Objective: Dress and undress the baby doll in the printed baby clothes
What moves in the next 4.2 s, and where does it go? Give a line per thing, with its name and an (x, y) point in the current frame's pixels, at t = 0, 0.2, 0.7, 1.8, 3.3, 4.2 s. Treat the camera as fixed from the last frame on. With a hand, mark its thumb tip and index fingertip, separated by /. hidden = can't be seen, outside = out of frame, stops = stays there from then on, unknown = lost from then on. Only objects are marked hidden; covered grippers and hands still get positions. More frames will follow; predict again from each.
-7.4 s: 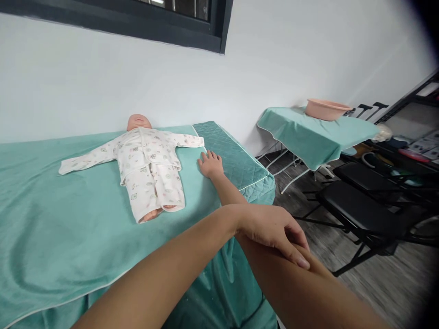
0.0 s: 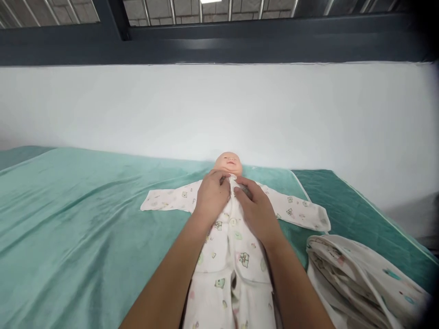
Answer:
left hand: (226, 179)/(233, 177) (227, 180)/(234, 178) (229, 180)/(237, 178) (234, 183)/(240, 184) (232, 187)/(234, 187) (233, 185)/(233, 185)
right hand: (238, 188)/(234, 180) (239, 189)/(235, 181) (237, 189)/(228, 180) (241, 188)/(244, 174) (239, 189)/(235, 178) (241, 189)/(243, 181)

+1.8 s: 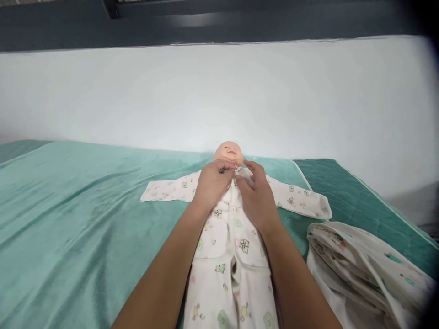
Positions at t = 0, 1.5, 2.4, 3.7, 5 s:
left hand: (234, 171)/(240, 172) (232, 176)/(234, 175) (233, 173)/(232, 173) (234, 189)/(237, 187) (236, 215)/(234, 217)
right hand: (240, 176)/(243, 162) (239, 177)/(235, 166) (241, 177)/(243, 170) (243, 194)/(239, 189) (241, 199)/(238, 215)

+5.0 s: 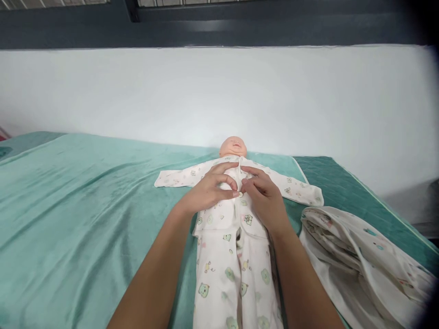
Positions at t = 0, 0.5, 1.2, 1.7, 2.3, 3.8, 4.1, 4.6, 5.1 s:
white printed baby shirt: (237, 203) (237, 204) (235, 204) (229, 210) (275, 189) (197, 208) (194, 207) stops
left hand: (241, 193)/(238, 195) (238, 192)/(239, 196) (242, 194)/(242, 187) (243, 195)/(241, 189) (190, 166)/(188, 161) (202, 175)/(212, 167) (193, 181)/(201, 168) (191, 175)/(197, 165) (189, 176)/(193, 170)
right hand: (245, 181)/(242, 194) (244, 183)/(241, 195) (236, 188)/(240, 193) (277, 172)/(271, 174) (308, 178)/(313, 176) (259, 177)/(247, 162) (266, 183)/(260, 173) (208, 172)/(202, 166) (197, 179)/(198, 179)

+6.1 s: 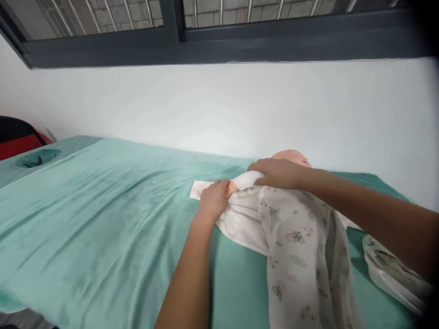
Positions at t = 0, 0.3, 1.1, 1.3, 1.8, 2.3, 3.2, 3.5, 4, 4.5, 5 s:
white printed baby shirt: (240, 218) (240, 217) (243, 220) (242, 221) (231, 218) (320, 213) (323, 215) (325, 219) (327, 220) (331, 214) (347, 216)
baby doll: (292, 190) (291, 190) (289, 193) (287, 193) (271, 185) (271, 185) (265, 178) (266, 179) (261, 181) (254, 177) (255, 179)
left hand: (222, 196)/(231, 189) (227, 192)/(231, 185) (239, 189)/(237, 180) (243, 189)/(240, 180) (229, 185)/(226, 177) (287, 183)/(292, 180) (300, 183)/(299, 180) (324, 192)/(318, 192) (317, 196)/(313, 192) (307, 190)/(308, 182) (320, 196)/(315, 186)
right hand: (256, 181)/(252, 179) (256, 182)/(251, 177) (251, 187)/(249, 184) (251, 185)/(247, 178) (306, 196)/(303, 186) (329, 195)/(328, 191) (331, 193)/(326, 192) (328, 191)/(323, 194) (327, 191)/(322, 194) (336, 189)/(335, 192) (370, 196)/(373, 187)

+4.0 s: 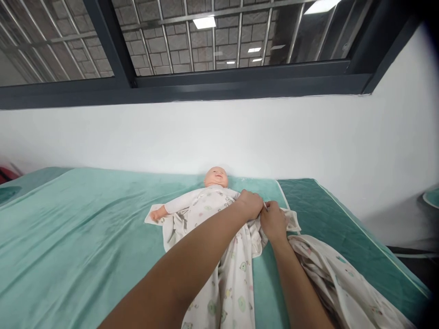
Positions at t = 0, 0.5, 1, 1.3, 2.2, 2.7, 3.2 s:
white printed baby shirt: (257, 232) (256, 227) (255, 230) (236, 237) stops
white printed baby pants: (226, 279) (226, 279) (226, 279) (226, 279) (207, 282) (207, 294) (212, 317)
left hand: (258, 209)/(258, 205) (247, 205)/(250, 197) (255, 210)/(254, 201) (230, 202)/(231, 203) (208, 209)/(203, 210) (209, 211)/(206, 225) (199, 214)/(197, 229)
right hand: (264, 204)/(264, 206) (270, 202)/(271, 204) (286, 207)/(289, 199) (243, 208)/(244, 199) (216, 224)/(218, 202) (214, 227)/(215, 216) (242, 216)/(231, 214)

